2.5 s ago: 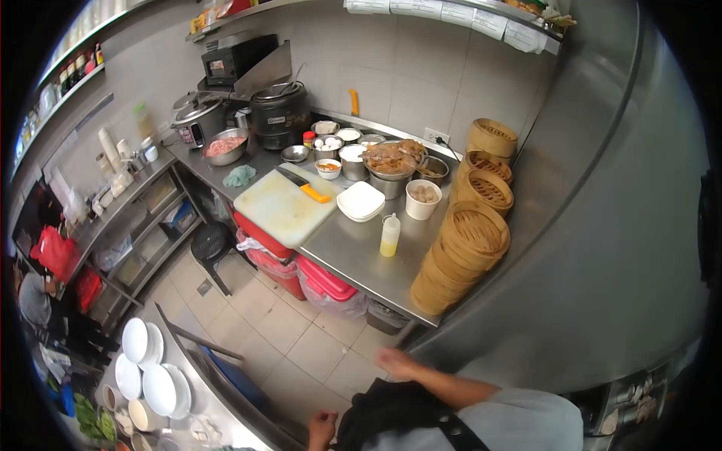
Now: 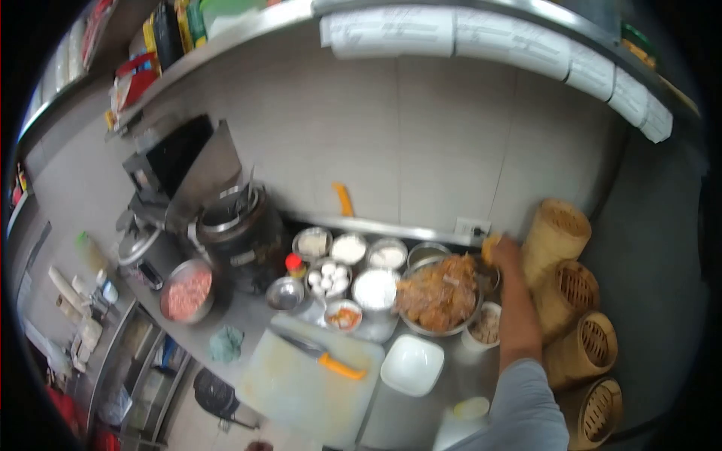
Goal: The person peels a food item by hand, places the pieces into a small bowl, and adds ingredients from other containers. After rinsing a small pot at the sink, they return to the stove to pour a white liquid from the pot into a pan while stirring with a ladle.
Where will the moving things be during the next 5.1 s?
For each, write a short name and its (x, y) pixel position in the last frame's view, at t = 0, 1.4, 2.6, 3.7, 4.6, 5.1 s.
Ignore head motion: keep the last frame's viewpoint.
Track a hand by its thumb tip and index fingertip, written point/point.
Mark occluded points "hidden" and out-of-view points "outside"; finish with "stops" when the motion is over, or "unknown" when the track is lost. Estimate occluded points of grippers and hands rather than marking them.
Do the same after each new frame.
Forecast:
orange-handled chef's knife: (318, 354) (295, 367) (316, 357) (328, 361) stops
small plastic bag of marinated meat: (491, 248) (289, 358) (287, 369) stops
left hand: (268, 447)/(267, 448) (283, 370)/(281, 367) (299, 445)/(302, 446) outside unknown
right hand: (495, 241)/(503, 236) (295, 394)/(305, 391) (318, 385)/(319, 373) (427, 443)/(437, 439) unknown

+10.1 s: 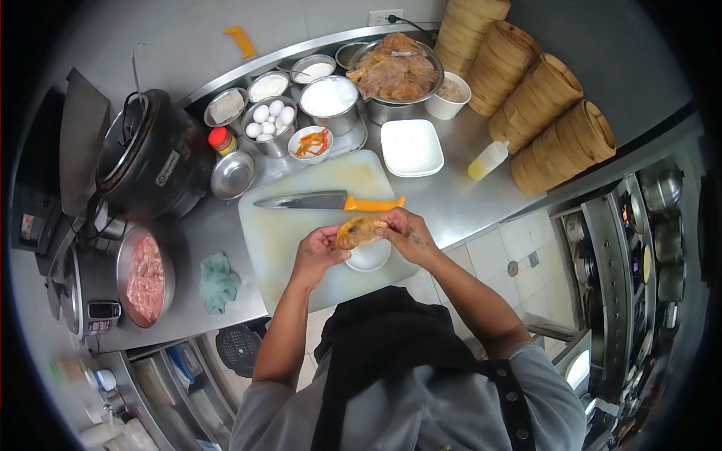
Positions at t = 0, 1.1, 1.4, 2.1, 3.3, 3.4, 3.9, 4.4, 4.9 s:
small plastic bag of marinated meat: (360, 232) (372, 256) (373, 254) (366, 252) (366, 251) (366, 250) (363, 250) (370, 247) (369, 252)
left hand: (349, 249)/(344, 225) (359, 256)/(359, 234) (360, 253)/(363, 232) (357, 250)/(355, 232) (352, 240)/(350, 230) (351, 243)/(350, 237) (346, 242)/(346, 241) (340, 253)/(345, 240) (360, 249)/(363, 233)
right hand: (379, 229)/(376, 215) (381, 242)/(379, 229) (379, 246)/(378, 232) (375, 248)/(373, 233) (379, 243)/(376, 234) (379, 239)/(376, 233) (380, 239)/(379, 229) (394, 234)/(390, 232) (391, 251)/(390, 228)

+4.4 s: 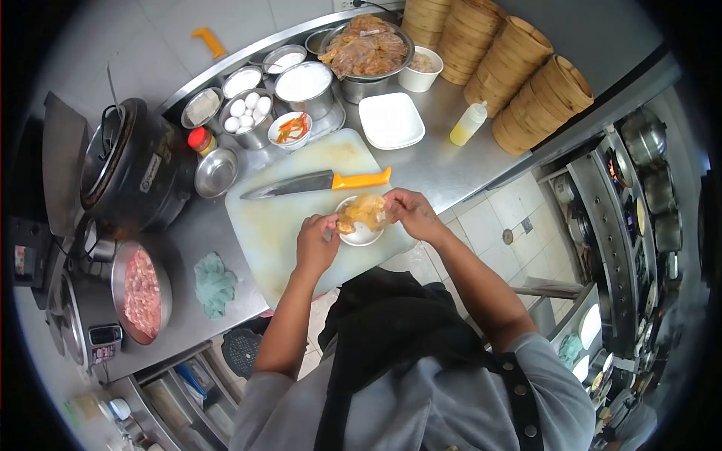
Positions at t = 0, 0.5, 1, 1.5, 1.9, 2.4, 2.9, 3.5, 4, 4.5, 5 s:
small plastic bag of marinated meat: (364, 212) (366, 215) (359, 207) (368, 213) (367, 222) (365, 217) (394, 215) (480, 236) hidden hidden hidden
left hand: (333, 230)/(337, 216) (354, 222)/(355, 205) (358, 223)/(353, 208) (353, 214)/(351, 213) (363, 211)/(361, 206) (351, 199)/(354, 190) (339, 212)/(346, 205) (311, 216)/(306, 213) (272, 242)/(268, 238) (274, 162)/(271, 159) (280, 138)/(272, 139)
right hand: (385, 203)/(382, 201) (386, 220)/(381, 197) (375, 202)/(377, 205) (378, 212)/(376, 204) (377, 219)/(381, 210) (380, 213)/(384, 205) (405, 220)/(405, 207) (485, 235)/(485, 230) (450, 206)/(448, 208) (275, 135)/(283, 128) (280, 125)/(285, 120)

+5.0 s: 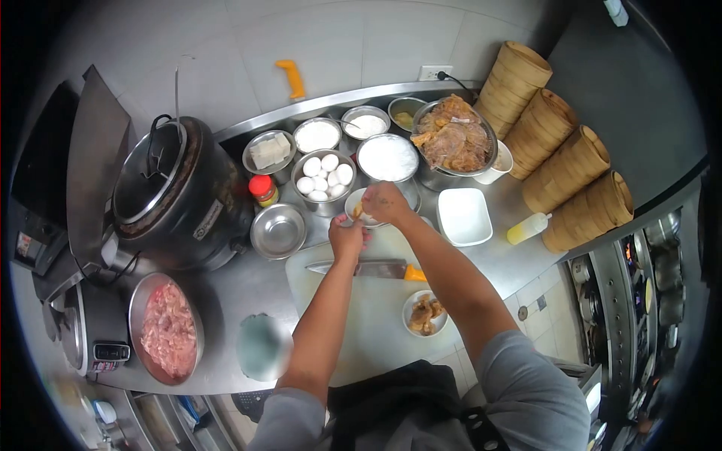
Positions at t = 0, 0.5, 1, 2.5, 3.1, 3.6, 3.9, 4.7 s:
small round white bowl: (425, 313) (425, 313) (425, 313) (425, 313) (425, 313) (421, 312) (427, 315) (467, 282)
bamboo steamer basket: (615, 200) (615, 200) (615, 200) (615, 200) (615, 200) (615, 200) (618, 197) (543, 279)
red chili strip: hidden (411, 234) (433, 308) hidden hidden hidden hidden hidden
left hand: (361, 218)/(349, 214) (360, 217)/(347, 212) (348, 224)/(337, 217) (344, 223)/(335, 216) (380, 271)/(377, 269) (406, 305)/(405, 302) (410, 312)/(410, 306) (451, 273)/(452, 268)
right hand: (364, 204)/(368, 199) (419, 215)/(416, 211) (435, 307)/(437, 301) (421, 245)/(421, 245) (438, 323)/(434, 315) (485, 309)/(492, 288) (627, 220)/(634, 215) (551, 308)/(557, 299)

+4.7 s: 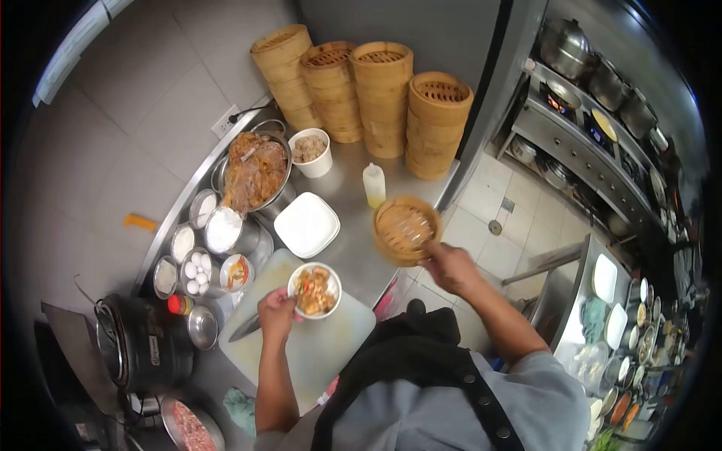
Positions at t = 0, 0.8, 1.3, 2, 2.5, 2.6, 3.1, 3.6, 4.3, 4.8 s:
small round white bowl: (315, 291) (367, 244) (382, 246) (525, 200) (546, 110) (548, 92) (528, 56) (517, 51) (507, 52) hidden
bamboo steamer basket: (406, 230) (368, 247) (378, 249) (514, 206) (543, 115) (545, 96) (524, 59) (514, 55) (505, 55) hidden
left hand: (294, 294)/(296, 288) (346, 243)/(344, 243) (357, 253)/(356, 257) (496, 203)/(490, 202) (534, 111)/(533, 115) (537, 93)/(536, 98) (521, 54)/(517, 59) (510, 48)/(506, 51) (504, 42)/(503, 46) unknown
right hand: (424, 259)/(426, 245) (416, 261)/(421, 246) (403, 244)/(411, 244) (540, 205)/(535, 221) (592, 158)/(591, 164) (578, 188)/(578, 193) (579, 218)/(579, 225) (594, 179)/(600, 185) (574, 198)/(575, 208) unknown

